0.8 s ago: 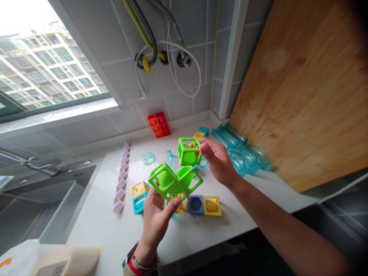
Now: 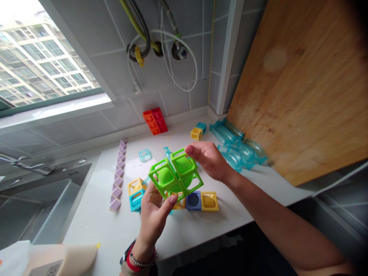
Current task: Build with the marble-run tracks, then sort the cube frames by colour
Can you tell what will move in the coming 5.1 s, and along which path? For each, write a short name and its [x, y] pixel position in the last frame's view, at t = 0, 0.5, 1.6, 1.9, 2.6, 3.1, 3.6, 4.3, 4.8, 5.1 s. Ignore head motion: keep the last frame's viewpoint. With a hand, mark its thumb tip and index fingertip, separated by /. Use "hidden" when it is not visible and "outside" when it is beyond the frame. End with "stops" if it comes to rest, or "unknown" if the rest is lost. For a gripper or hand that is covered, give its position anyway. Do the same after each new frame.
group of three green cube frames: [173, 182] [167, 185] [153, 197] [152, 214] [150, 227] [160, 197] [164, 194] [110, 217] [163, 128] [169, 127]
green cube frame: [183, 163] [177, 171] [173, 184] [175, 198] [176, 214] [180, 177] [180, 175] [149, 186] [174, 117] [175, 119]
left hand: [175, 193]/[169, 172] [161, 187]/[158, 173] [167, 204]/[157, 182] [168, 222]/[159, 192] [167, 235]/[164, 199] [133, 196]/[158, 174] [165, 192]/[157, 169] [159, 210]/[139, 183] [160, 217]/[163, 203] [173, 218]/[179, 214]
right hand: [186, 148]/[193, 162] [179, 162]/[194, 168] [179, 206]/[167, 176] [184, 239]/[170, 185] [173, 230]/[167, 202] [174, 187]/[176, 161] [177, 178]/[178, 164] [178, 201]/[174, 160] [175, 126]/[183, 113] [177, 126]/[181, 116]

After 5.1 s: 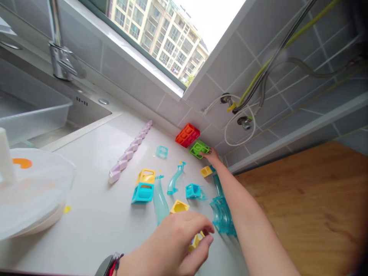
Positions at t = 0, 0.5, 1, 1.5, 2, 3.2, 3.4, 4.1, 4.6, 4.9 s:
yellow cube frame: [179, 208] [179, 208] [179, 208] [179, 208] [180, 214] [188, 195] [182, 183] [164, 180] [157, 171] [163, 181]
yellow cube frame: [197, 242] [197, 242] [197, 242] [197, 242] [197, 242] [194, 239] [195, 240] [195, 240] [198, 234] [200, 233]
purple-blue cube frame: [190, 233] [190, 233] [190, 233] [190, 233] [190, 233] [189, 230] [191, 230] [191, 229] [192, 224] [191, 222]
left hand: [209, 242]/[214, 242] [205, 231]/[209, 236] [204, 227]/[208, 232] [189, 210]/[189, 213] [170, 225]/[187, 204] [193, 195]/[191, 188] [185, 182]/[184, 175] [176, 174]/[168, 163] [167, 161]/[157, 148] [178, 172]/[170, 167]
right hand: [199, 153]/[206, 148] [197, 150]/[201, 147] [197, 151]/[200, 151] [212, 170]/[212, 169] [202, 253]/[204, 226] [186, 233]/[191, 222] [186, 233]/[190, 222] [187, 233]/[191, 222] [185, 231]/[191, 216] [209, 196]/[209, 188]

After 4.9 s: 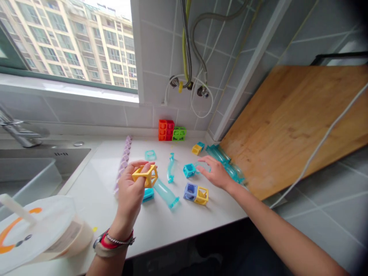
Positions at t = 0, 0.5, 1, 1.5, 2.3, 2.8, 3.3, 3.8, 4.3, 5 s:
yellow cube frame: [145, 176] [171, 186] [168, 185] [166, 183] [167, 184] [176, 189] [176, 189] [175, 189] [176, 191] [178, 193]
yellow cube frame: [197, 150] [197, 150] [194, 150] [193, 148] [199, 154] [196, 176] [189, 186] [188, 187] [189, 191] [189, 195]
left hand: [151, 164]/[147, 164] [178, 178]/[176, 177] [172, 174]/[173, 176] [171, 174]/[170, 171] [173, 176]/[172, 173] [182, 183]/[177, 174] [175, 194]/[180, 177] [171, 192]/[181, 178] [174, 190]/[183, 179] [178, 189]/[186, 179]
right hand: [198, 167]/[196, 162] [195, 146]/[196, 143] [194, 149]/[195, 146] [195, 147]/[196, 149] [203, 150]/[198, 152] [196, 178]/[197, 178] [191, 197]/[196, 188] [191, 204]/[195, 187] [192, 208]/[194, 189] [191, 210]/[194, 200]

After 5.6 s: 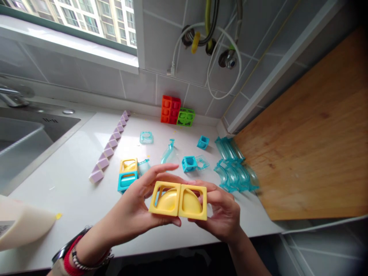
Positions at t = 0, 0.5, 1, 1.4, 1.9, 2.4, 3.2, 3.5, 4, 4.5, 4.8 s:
yellow cube frame: [166, 199] [169, 208] [169, 205] [168, 203] [169, 205] [169, 204] [159, 217] [144, 189] [170, 201] [168, 199] [171, 199]
yellow cube frame: [193, 202] [195, 208] [194, 206] [193, 205] [194, 204] [193, 204] [178, 194] [145, 163] [174, 177] stops
yellow cube frame: [198, 202] [198, 202] [198, 202] [198, 202] [198, 202] [198, 202] [198, 202] [198, 199] [198, 201] [203, 199] [221, 200]
left hand: [180, 223]/[179, 171] [179, 217]/[184, 192] [179, 214]/[184, 190] [178, 214]/[182, 189] [177, 212]/[182, 191] [176, 213]/[183, 190] [168, 211]/[178, 177] [142, 172]/[159, 160] [168, 180]/[181, 177] [167, 178]/[179, 175] [169, 177]/[172, 168]
right hand: [190, 219]/[200, 205] [188, 238]/[202, 191] [187, 236]/[201, 190] [187, 231]/[200, 188] [189, 231]/[199, 188] [188, 231]/[196, 189] [212, 222]/[211, 181] [195, 204]/[195, 189] [193, 205]/[190, 191] [201, 203]/[194, 186] [226, 193]/[219, 186]

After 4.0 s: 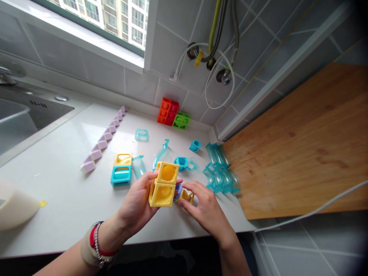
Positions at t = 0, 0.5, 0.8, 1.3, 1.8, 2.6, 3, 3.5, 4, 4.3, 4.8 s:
yellow cube frame: [162, 195] [160, 192] [163, 192] [171, 197] [169, 198] [168, 201] [177, 230] [150, 208] [122, 183] [103, 167] [134, 177]
yellow cube frame: [167, 173] [165, 172] [166, 171] [173, 175] [174, 176] [167, 183] [190, 232] [137, 259] [106, 168] [92, 144] [129, 157]
yellow cube frame: [186, 198] [191, 196] [207, 196] [192, 198] [190, 199] [189, 195] [179, 193] [161, 189] [132, 183] [134, 155] [157, 174]
yellow cube frame: [123, 159] [123, 159] [123, 159] [123, 159] [123, 159] [123, 159] [123, 159] [123, 159] [106, 162] [136, 163] [174, 164]
teal cube frame: [121, 175] [121, 175] [121, 175] [121, 175] [121, 175] [121, 175] [121, 175] [121, 175] [143, 174] [157, 174] [191, 163]
left hand: [162, 175]/[174, 174] [160, 174]/[172, 172] [164, 172]/[167, 165] [174, 180]/[166, 165] [175, 181]/[166, 167] [185, 197]/[175, 168] [189, 263]/[192, 224] [116, 273]/[127, 266] [122, 200]/[130, 165] [119, 153]/[125, 143] [149, 172]/[147, 155]
right hand: [181, 201]/[180, 188] [189, 200]/[184, 183] [212, 190]/[206, 184] [199, 196]/[196, 189] [195, 198]/[193, 188] [197, 199]/[198, 186] [203, 181]/[194, 180] [110, 184]/[112, 167] [117, 182]/[116, 169] [159, 168]/[160, 157] [198, 158]/[188, 160]

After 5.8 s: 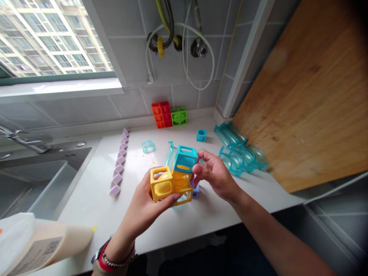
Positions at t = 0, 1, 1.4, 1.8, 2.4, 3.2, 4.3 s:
yellow cube frame: [164, 199] [164, 201] [161, 197] [146, 187] [163, 200] [171, 203] [153, 187]
yellow cube frame: [162, 182] [161, 181] [157, 178] [136, 172] [162, 182] [170, 187] [145, 171]
yellow cube frame: [183, 195] [183, 198] [181, 193] [161, 178] [181, 196] [188, 201] [168, 179]
yellow cube frame: [182, 179] [182, 179] [177, 174] [152, 161] [183, 184] [191, 190] [165, 162]
teal cube frame: [186, 159] [181, 159] [173, 155] [143, 143] [185, 163] [193, 169] [205, 185]
purple-blue cube frame: [195, 189] [195, 189] [195, 189] [183, 186] hidden hidden [186, 180]
left hand: [182, 193]/[170, 172] [180, 190]/[169, 172] [175, 184]/[166, 168] [152, 171]/[150, 156] [179, 194]/[166, 171] [187, 199]/[176, 180] [155, 172]/[156, 163]
right hand: [193, 166]/[192, 165] [182, 177]/[186, 157] [183, 173]/[178, 158] [175, 196]/[171, 177] [196, 175]/[187, 152] [192, 171]/[194, 165] [204, 195]/[200, 179]

